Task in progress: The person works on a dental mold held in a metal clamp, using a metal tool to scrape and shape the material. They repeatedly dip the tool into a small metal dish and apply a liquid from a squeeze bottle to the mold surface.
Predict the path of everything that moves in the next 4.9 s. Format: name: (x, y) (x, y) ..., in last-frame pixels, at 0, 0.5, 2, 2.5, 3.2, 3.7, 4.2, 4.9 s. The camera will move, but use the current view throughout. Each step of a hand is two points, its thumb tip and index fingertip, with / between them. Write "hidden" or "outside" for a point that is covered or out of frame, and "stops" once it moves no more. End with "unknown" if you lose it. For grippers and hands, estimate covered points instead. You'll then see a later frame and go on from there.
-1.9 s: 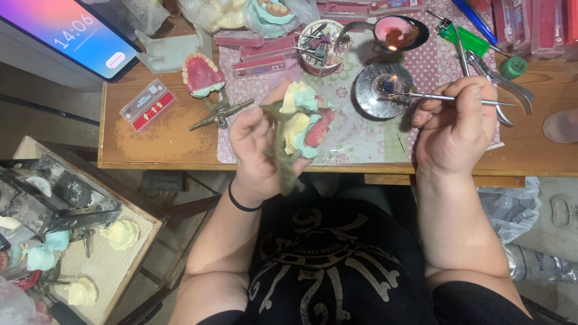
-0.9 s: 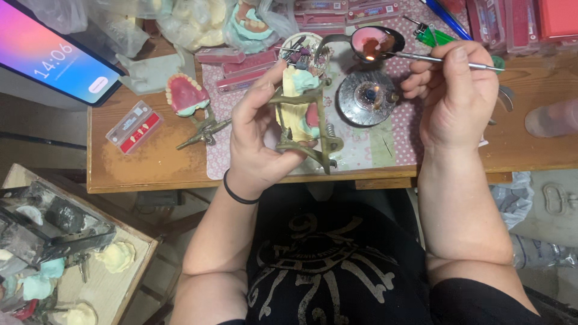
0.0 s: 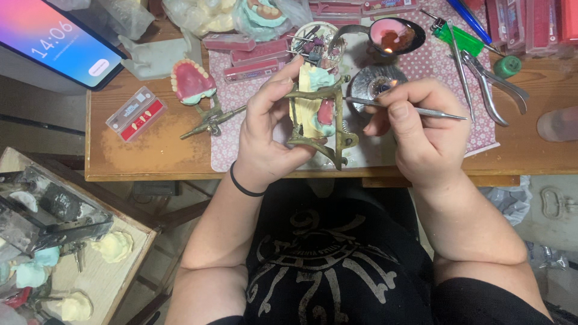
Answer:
brass articulator with dental mold: (318, 110) (316, 112) (305, 110) (304, 111) stops
short metal wax knife: (405, 108) (391, 125) (388, 109) (378, 119) (469, 59) (387, 112) (382, 118) (473, 63)
left hand: (316, 136)/(290, 85) (318, 135)/(289, 90) (302, 131)/(277, 94) (318, 128)/(277, 93) (324, 135)/(273, 94) (316, 130)/(276, 97) (317, 135)/(276, 97) (304, 124)/(274, 90)
right hand: (396, 102)/(387, 101) (374, 117)/(370, 116) (381, 104)/(374, 104) (372, 114)/(366, 115) (480, 46)/(464, 53) (383, 112)/(375, 108) (373, 120)/(366, 114) (485, 52)/(467, 55)

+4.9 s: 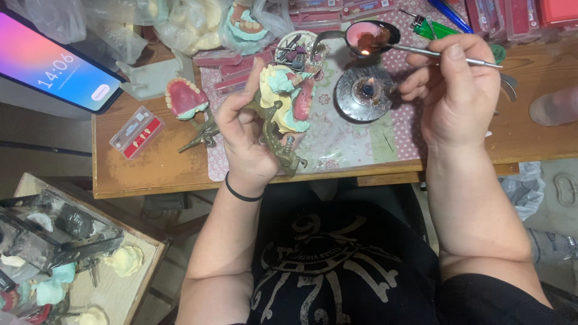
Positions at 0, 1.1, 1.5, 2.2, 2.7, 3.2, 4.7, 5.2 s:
brass articulator with dental mold: (283, 112) (274, 120) (271, 120) (270, 121) (275, 120) (279, 119) (264, 108) (249, 103)
short metal wax knife: (444, 56) (375, 119) (379, 117) (368, 126) (361, 129) (365, 138) (484, 63) (433, 113)
left hand: (285, 129)/(254, 100) (300, 145)/(246, 98) (297, 147)/(244, 101) (297, 148)/(243, 103) (296, 146)/(248, 99) (300, 143)/(253, 102) (295, 142)/(216, 93) (281, 138)/(234, 90)
right hand: (453, 45)/(439, 49) (381, 124)/(370, 116) (385, 119)/(375, 112) (373, 132)/(364, 123) (361, 135)/(351, 127) (357, 143)/(350, 132) (507, 53)/(487, 55) (441, 117)/(439, 115)

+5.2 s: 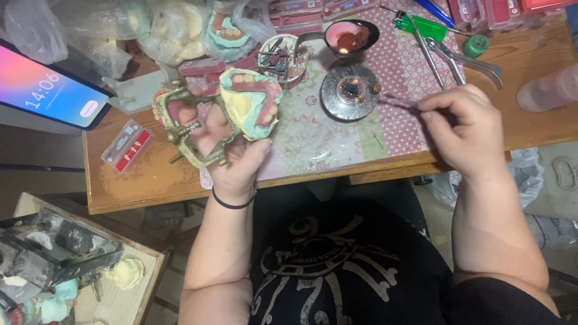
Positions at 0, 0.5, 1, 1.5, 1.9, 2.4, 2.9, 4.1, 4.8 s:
left hand: (265, 142)/(214, 98) (267, 143)/(208, 113) (272, 141)/(226, 103) (272, 139)/(222, 99) (268, 141)/(220, 119) (267, 141)/(201, 121) (266, 140)/(199, 124) (266, 141)/(203, 123) (266, 140)/(218, 109)
right hand: (426, 110)/(423, 108) (368, 121)/(377, 92) (372, 111)/(372, 109) (365, 114)/(359, 98) (362, 117)/(385, 117) (368, 108)/(376, 110) (355, 111)/(361, 108) (347, 116)/(348, 108) (362, 116)/(385, 116)

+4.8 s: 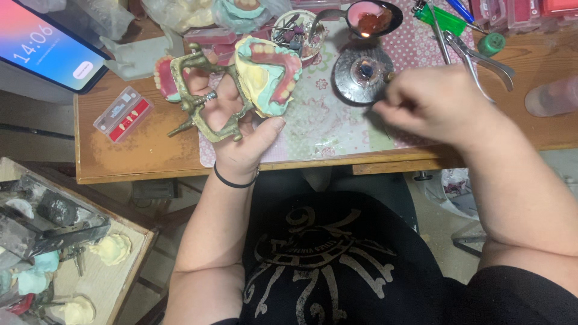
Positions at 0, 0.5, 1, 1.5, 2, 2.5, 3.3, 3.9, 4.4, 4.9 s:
brass articulator with dental mold: (246, 84) (247, 84) (247, 85) (217, 72) (222, 69) (241, 85) (252, 82) (270, 132) (272, 134) (266, 131)
short metal wax knife: hidden (428, 107) (428, 107) (428, 100) (429, 94) (433, 92) stops
long double-ended metal spatula: (443, 47) (443, 47) (443, 47) (443, 47) (443, 47) (443, 47) (460, 53) (320, 173) (302, 167) (283, 166)
round metal alcohol burner: (363, 74) (363, 74) (363, 74) (365, 85) stops
left hand: (279, 121)/(235, 82) (279, 122)/(233, 94) (279, 121)/(234, 75) (254, 109)/(182, 72) (267, 106)/(185, 56) (278, 114)/(215, 69) (285, 120)/(224, 55) (265, 163)/(268, 104) (275, 174)/(241, 128) (288, 155)/(270, 115)
right hand: (376, 106)/(400, 108) (399, 10)/outside unknown

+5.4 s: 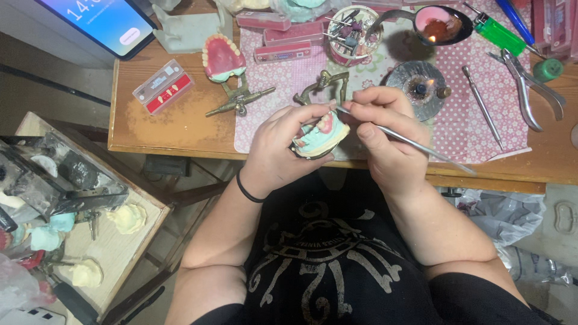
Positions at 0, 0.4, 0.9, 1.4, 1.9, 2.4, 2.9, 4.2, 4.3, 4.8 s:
long double-ended metal spatula: (404, 139) (426, 130) (419, 134) (417, 134) (412, 137) (405, 139) (393, 153) (397, 150) (396, 149) (388, 154)
left hand: (341, 153)/(328, 107) (337, 149)/(332, 109) (331, 147)/(331, 109) stops
right hand: (363, 123)/(359, 109) (367, 121)/(388, 121) (358, 122)/(379, 123) (358, 123)/(378, 123) (354, 125)/(375, 126) (349, 128)/(371, 128) (340, 134)/(363, 137) (346, 136)/(366, 139) stops

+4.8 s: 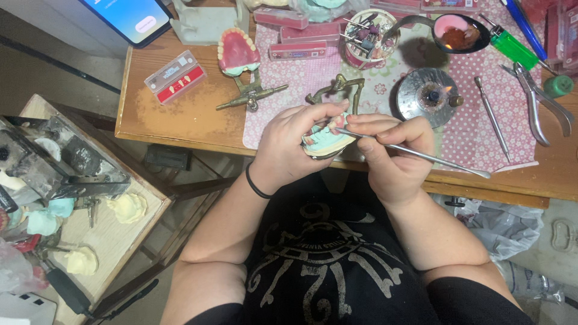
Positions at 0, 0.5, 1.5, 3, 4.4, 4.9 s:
brass articulator with dental mold: (330, 127) (328, 126) (331, 127) (329, 127) (336, 128) (351, 122)
long double-ended metal spatula: (412, 153) (405, 157) (406, 154) (407, 153) (540, 117) (545, 10)
left hand: (342, 148)/(343, 106) (342, 146)/(343, 105) (341, 148)/(345, 107) (342, 148)/(343, 106) (332, 153)/(346, 112) (345, 150)/(360, 110)
right hand: (358, 140)/(381, 143) (352, 141)/(375, 145) (359, 137)/(381, 144) (357, 142)/(381, 146) (475, 94)/(508, 96) (520, 16)/(519, 19)

